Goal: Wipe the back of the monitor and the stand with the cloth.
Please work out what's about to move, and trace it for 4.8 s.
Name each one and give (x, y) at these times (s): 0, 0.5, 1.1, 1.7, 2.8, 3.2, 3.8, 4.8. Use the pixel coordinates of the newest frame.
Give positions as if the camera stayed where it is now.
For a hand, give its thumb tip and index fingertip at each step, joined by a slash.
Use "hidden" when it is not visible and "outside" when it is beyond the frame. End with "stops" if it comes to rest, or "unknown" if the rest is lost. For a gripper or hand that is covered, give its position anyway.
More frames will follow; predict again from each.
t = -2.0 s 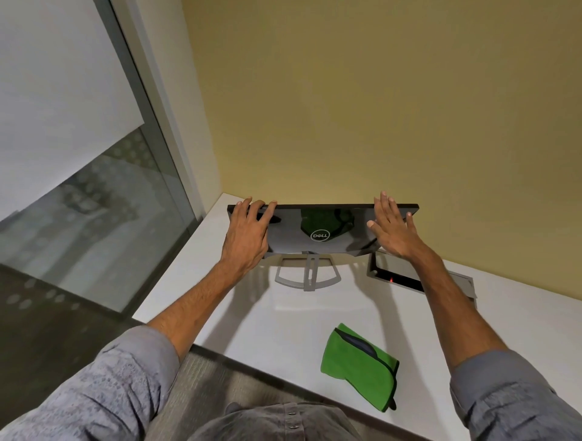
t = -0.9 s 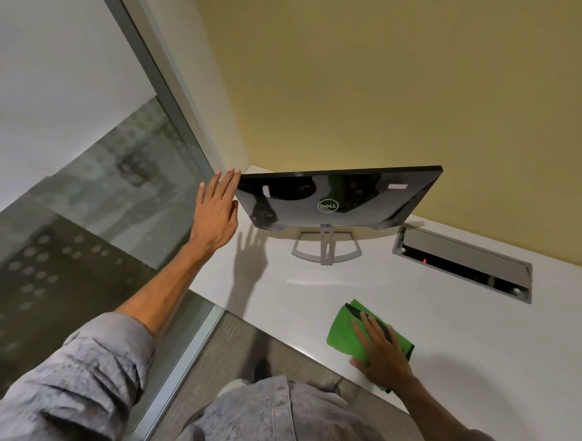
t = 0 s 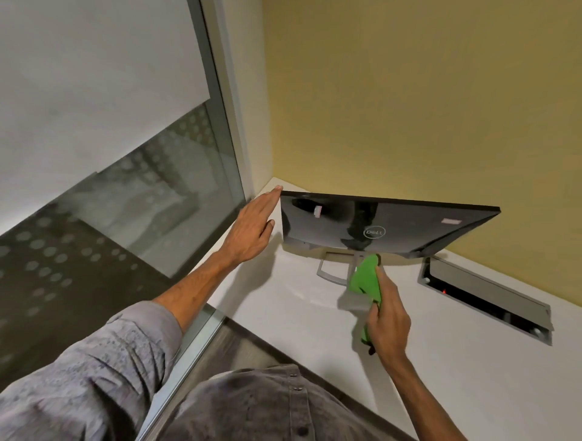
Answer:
black Dell monitor: (376, 226) (368, 224) (377, 224) (378, 225) (410, 224) (374, 225) (369, 223) (359, 219)
green cleaning cloth: (366, 286) (308, 206) (325, 210) (325, 213) (362, 215) (445, 219) (429, 219) (423, 216)
left hand: (269, 222)/(276, 189) (262, 230)/(277, 191) (258, 233)/(277, 190) (258, 231)/(279, 188) (304, 211)/(308, 186) (306, 211)/(309, 189) (312, 208)/(321, 188) (307, 201)/(315, 186)
right hand: (378, 312)/(381, 272) (327, 229)/(292, 193) (327, 225)/(292, 208) (325, 228)/(288, 212) (358, 238)/(336, 194) (439, 241)/(432, 194) (421, 223)/(463, 212) (417, 221)/(461, 213)

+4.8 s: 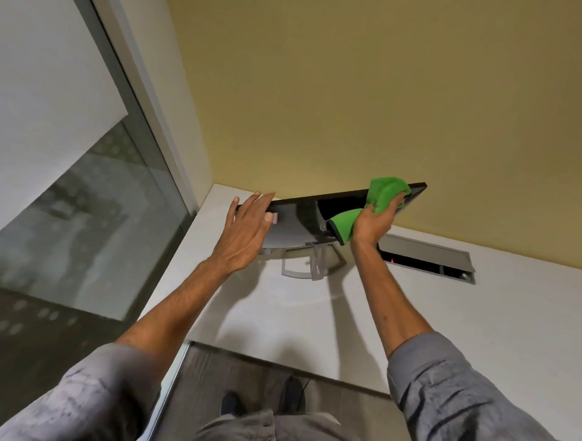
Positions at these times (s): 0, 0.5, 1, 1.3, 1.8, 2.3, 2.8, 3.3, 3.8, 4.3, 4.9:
black Dell monitor: (318, 221) (338, 224) (310, 232) (336, 222) (346, 224) (330, 225) (323, 223) (320, 221) (324, 223) (333, 221) (335, 220)
green cleaning cloth: (372, 206) (270, 236) (332, 220) (294, 229) (303, 216) (283, 239) (279, 231) (292, 245) (274, 242) (293, 237) (274, 231)
left hand: (266, 213)/(269, 195) (252, 195)/(267, 196) (245, 209)/(256, 199) (244, 207)/(255, 198) (237, 203)/(251, 199) (241, 215)/(250, 197) (237, 209)/(251, 198) (238, 210)/(247, 196) (241, 214)/(248, 198) (243, 213)/(249, 199) (249, 213)/(253, 199)
right hand: (367, 210)/(401, 196) (264, 261)/(259, 219) (335, 248)/(340, 205) (298, 253)/(278, 213) (309, 226)/(269, 213) (279, 257)/(249, 252) (270, 247)/(239, 241) (292, 261)/(268, 258) (264, 264)/(242, 253) (288, 250)/(256, 242) (269, 247)/(300, 226)

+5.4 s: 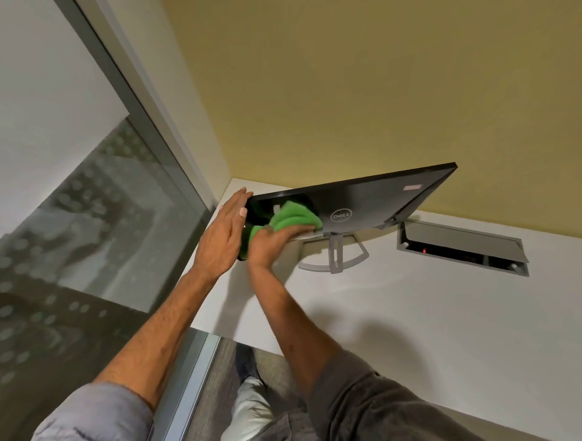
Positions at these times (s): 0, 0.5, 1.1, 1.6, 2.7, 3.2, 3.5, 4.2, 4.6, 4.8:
black Dell monitor: (341, 209) (343, 207) (354, 208) (344, 209) (376, 198) (345, 211) (344, 211) (367, 205) (345, 206) (371, 209)
green cleaning cloth: (286, 222) (296, 211) (302, 209) (307, 237) (334, 199) (445, 184) (430, 181) (329, 198) (332, 233) (349, 185)
left hand: (242, 207)/(249, 191) (239, 200)/(248, 189) (240, 204)/(251, 195) (245, 207)/(252, 196) (288, 197)/(292, 186) stops
right hand: (268, 231)/(308, 225) (280, 228)/(325, 218) (288, 219)/(331, 210) (316, 237)/(324, 235) (332, 222)/(340, 173) (436, 199)/(449, 156) (420, 209)/(453, 166) (317, 213)/(353, 194) (331, 234)/(361, 235) (318, 201)/(367, 194)

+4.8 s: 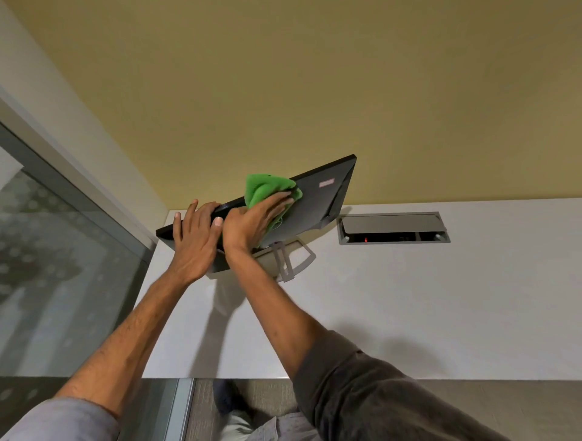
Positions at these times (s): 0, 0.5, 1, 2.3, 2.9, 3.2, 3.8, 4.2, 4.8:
black Dell monitor: (294, 213) (243, 231) (273, 219) (256, 218) (275, 209) (264, 217) (266, 215) (274, 212) (275, 212)
green cleaning cloth: (269, 195) (281, 201) (286, 239) (284, 216) (251, 242) (307, 199) (305, 184) (321, 209) (340, 171)
left hand: (213, 219)/(216, 208) (211, 216)/(218, 208) (215, 217)/(216, 209) (234, 192)/(246, 194) (236, 195)/(244, 192) (239, 199)/(245, 193) (245, 204)/(245, 191) stops
right hand: (243, 216)/(288, 200) (266, 222)/(303, 195) (288, 242)/(305, 231) (271, 235)/(302, 210) (233, 249)/(266, 224) (287, 211)/(321, 191) (294, 206)/(319, 175) (310, 222)/(337, 205) (331, 165)/(354, 171)

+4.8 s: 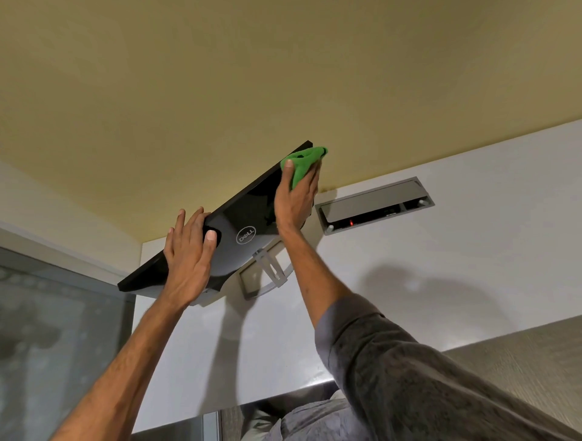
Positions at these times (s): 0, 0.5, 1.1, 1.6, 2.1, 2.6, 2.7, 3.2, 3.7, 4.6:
green cleaning cloth: (301, 166) (277, 184) (301, 209) (300, 228) (305, 215) (302, 219) (306, 205) (316, 208) (284, 234) (267, 209)
left hand: (208, 232)/(202, 213) (212, 232)/(203, 212) (220, 233)/(206, 210) (223, 237)/(208, 214) (226, 237)/(208, 212) (228, 239)/(205, 212) (228, 239)/(205, 212) (230, 240)/(206, 212) (228, 239)/(205, 212) (206, 236)/(204, 212)
right hand: (289, 163)/(316, 161) (263, 196)/(295, 179) (301, 212)/(315, 193) (304, 229)/(305, 213) (307, 219)/(313, 199) (306, 219)/(307, 205) (309, 202)/(312, 181) (315, 207)/(313, 191) (284, 234)/(289, 218) (266, 237)/(281, 200)

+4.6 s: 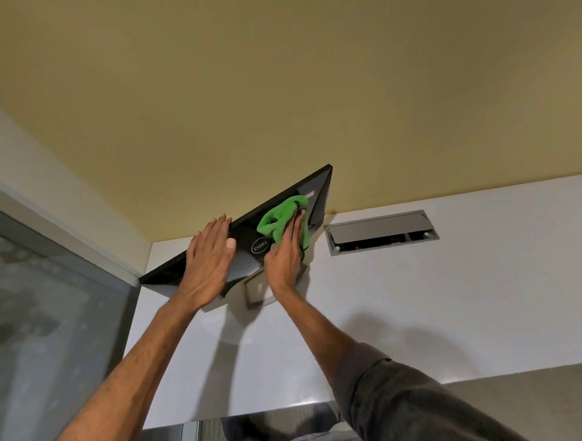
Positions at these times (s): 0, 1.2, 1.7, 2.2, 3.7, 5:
black Dell monitor: (255, 239) (235, 246) (246, 241) (236, 237) (236, 246) (244, 240)
green cleaning cloth: (284, 222) (266, 248) (189, 302) (254, 258) (237, 240) (270, 292)
left hand: (229, 239)/(226, 218) (155, 276)/(152, 253) (160, 277)/(149, 255) (160, 275)/(149, 255) (132, 272)/(143, 251) (202, 251)/(203, 227)
right hand: (279, 249)/(298, 216) (254, 262)/(283, 240) (165, 328)/(188, 305) (248, 278)/(269, 246) (262, 255)/(219, 233) (279, 319)/(274, 281)

